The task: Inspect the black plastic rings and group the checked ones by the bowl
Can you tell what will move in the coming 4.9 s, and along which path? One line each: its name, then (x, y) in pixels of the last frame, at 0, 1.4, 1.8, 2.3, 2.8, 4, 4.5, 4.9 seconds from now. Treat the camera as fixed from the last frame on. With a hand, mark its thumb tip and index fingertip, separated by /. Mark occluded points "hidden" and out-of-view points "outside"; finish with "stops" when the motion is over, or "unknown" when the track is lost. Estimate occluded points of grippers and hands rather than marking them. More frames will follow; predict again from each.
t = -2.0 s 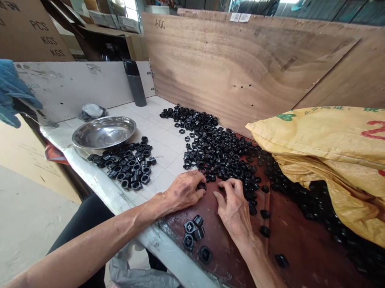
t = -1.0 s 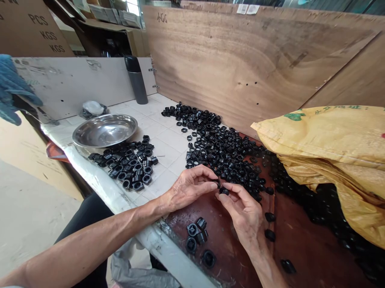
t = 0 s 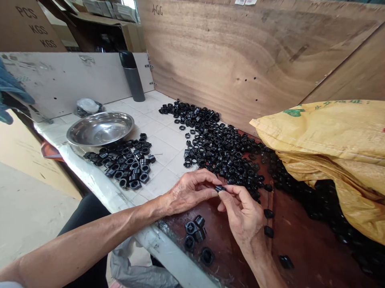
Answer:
black plastic ring: (220, 189) (219, 190) (219, 191) (219, 188) (217, 189) (216, 198) (204, 218) (204, 218)
left hand: (221, 194)/(223, 187) (223, 194)/(223, 188) (220, 195)/(224, 189) (220, 192)/(222, 186) (220, 192)/(220, 187) (213, 200)/(222, 199) (210, 185)/(210, 178) (209, 185)/(212, 186)
right hand: (223, 190)/(223, 191) (225, 191)/(223, 184) (224, 192)/(221, 201) (223, 192)/(219, 193) (224, 190)/(218, 192) (219, 198)/(220, 204) (217, 193)/(210, 175) (223, 192)/(220, 191)

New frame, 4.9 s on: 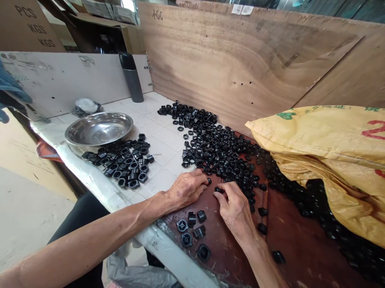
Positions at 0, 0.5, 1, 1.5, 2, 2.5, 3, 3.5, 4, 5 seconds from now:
left hand: (206, 185)/(209, 186) (204, 175)/(208, 165) (208, 189)/(215, 179) (207, 194)/(206, 187) (205, 189)/(210, 182) (216, 191)/(215, 183) (218, 193)/(217, 187) (217, 196)/(218, 190) (218, 193)/(217, 188) (212, 196)/(218, 190)
right hand: (219, 192)/(217, 191) (213, 196)/(211, 180) (222, 195)/(220, 186) (218, 195)/(217, 191) (214, 194)/(216, 190) (220, 192)/(219, 185) (220, 192)/(221, 183) (220, 191)/(221, 204) (224, 192)/(221, 202) (218, 188)/(218, 203)

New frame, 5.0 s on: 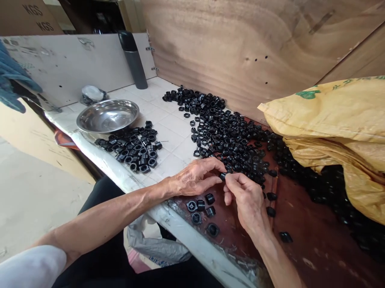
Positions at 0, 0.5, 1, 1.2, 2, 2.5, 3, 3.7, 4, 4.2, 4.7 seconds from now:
black plastic ring: (224, 176) (225, 178) (228, 180) (224, 185) hidden hidden hidden hidden hidden hidden hidden
handful of black plastic rings: (202, 214) (202, 214) (202, 214) (202, 214) (208, 220) (176, 205) (148, 148) (144, 151) stops
left hand: (221, 179)/(227, 174) (222, 181)/(228, 175) (222, 183)/(232, 179) (218, 188)/(228, 182) (219, 228)/(226, 215) (190, 209)/(186, 212) (164, 155)/(161, 157) (207, 188)/(203, 147) (211, 195)/(213, 153) (211, 198)/(216, 158) (217, 209)/(217, 198)
right hand: (226, 172)/(226, 186) (229, 172)/(229, 179) (232, 174)/(230, 184) (228, 179)/(225, 186) (232, 172)/(235, 189) (208, 189)/(199, 176) (211, 190)/(212, 195) (254, 211)/(282, 192) (229, 186)/(240, 168) (226, 178)/(229, 165) (237, 200)/(243, 197)

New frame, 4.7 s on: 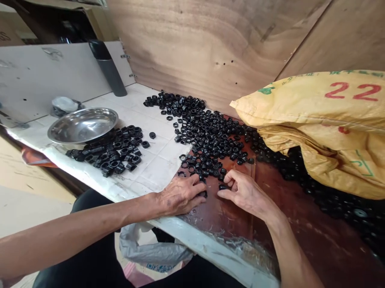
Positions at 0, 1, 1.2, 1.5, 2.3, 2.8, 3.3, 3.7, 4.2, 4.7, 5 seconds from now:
black plastic ring: (223, 187) (207, 179) (212, 174) (208, 175) (209, 175) (208, 175) (209, 176) (206, 177) stops
left hand: (205, 200)/(204, 191) (202, 183)/(206, 172) (203, 178)/(207, 168) (205, 177)/(207, 170) (205, 178)/(206, 170) (206, 177)/(206, 170) (203, 182)/(209, 171) (204, 184)/(203, 171) (205, 184)/(208, 175) stops
right hand: (221, 189)/(226, 186) (210, 177)/(210, 176) (214, 176)/(214, 171) (210, 176)/(210, 171) (211, 178)/(212, 174) (212, 177)/(207, 171) (214, 179)/(209, 172) (212, 180)/(208, 175) (211, 179)/(210, 173) (213, 177)/(210, 181) (209, 180)/(209, 182)

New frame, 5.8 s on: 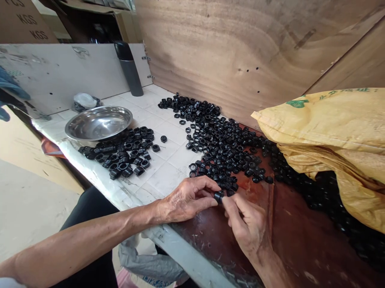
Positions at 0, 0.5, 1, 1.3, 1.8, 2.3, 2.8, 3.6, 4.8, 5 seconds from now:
black plastic ring: (218, 197) (219, 196) (219, 195) (218, 195) (217, 198) (211, 220) (188, 233) stops
black plastic ring: hidden hidden hidden hidden hidden (232, 194) (230, 194) (225, 196) stops
left hand: (219, 202)/(220, 193) (221, 201)/(220, 193) (221, 201)/(219, 191) (220, 201)/(218, 191) (218, 202)/(218, 192) (210, 225)/(217, 222) (198, 190)/(191, 185) (217, 201)/(217, 204) (223, 200)/(226, 192) (223, 200)/(226, 191)
right hand: (226, 198)/(225, 209) (227, 200)/(224, 200) (225, 199)/(222, 195) (223, 201)/(220, 199) (222, 203)/(221, 199) (223, 202)/(229, 215) (231, 200)/(230, 193) (227, 199)/(224, 193) stops

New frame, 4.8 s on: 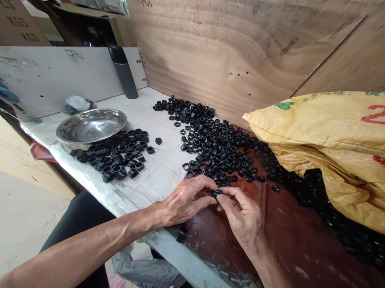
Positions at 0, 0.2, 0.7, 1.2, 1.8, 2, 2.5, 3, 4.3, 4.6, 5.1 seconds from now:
black plastic ring: (217, 194) (217, 193) (217, 194) (217, 193) (217, 196) (216, 194) (216, 192) (215, 196) (200, 241) stops
left hand: (215, 200)/(219, 191) (216, 199)/(218, 190) (216, 200)/(219, 191) (219, 200)/(218, 191) (217, 202)/(220, 193) (216, 200)/(218, 191) (215, 198)/(217, 191) (218, 202)/(218, 196) (202, 199)/(207, 189) (205, 201)/(205, 190) (205, 207)/(211, 197)
right hand: (220, 196)/(218, 193) (220, 195)/(219, 195) (220, 197)/(220, 195) (222, 197)/(222, 190) (223, 197)/(221, 203) (228, 197)/(223, 209) (221, 199)/(220, 196) (218, 195)/(218, 197) (212, 198)/(207, 193) (211, 200)/(209, 194) (211, 200)/(210, 197)

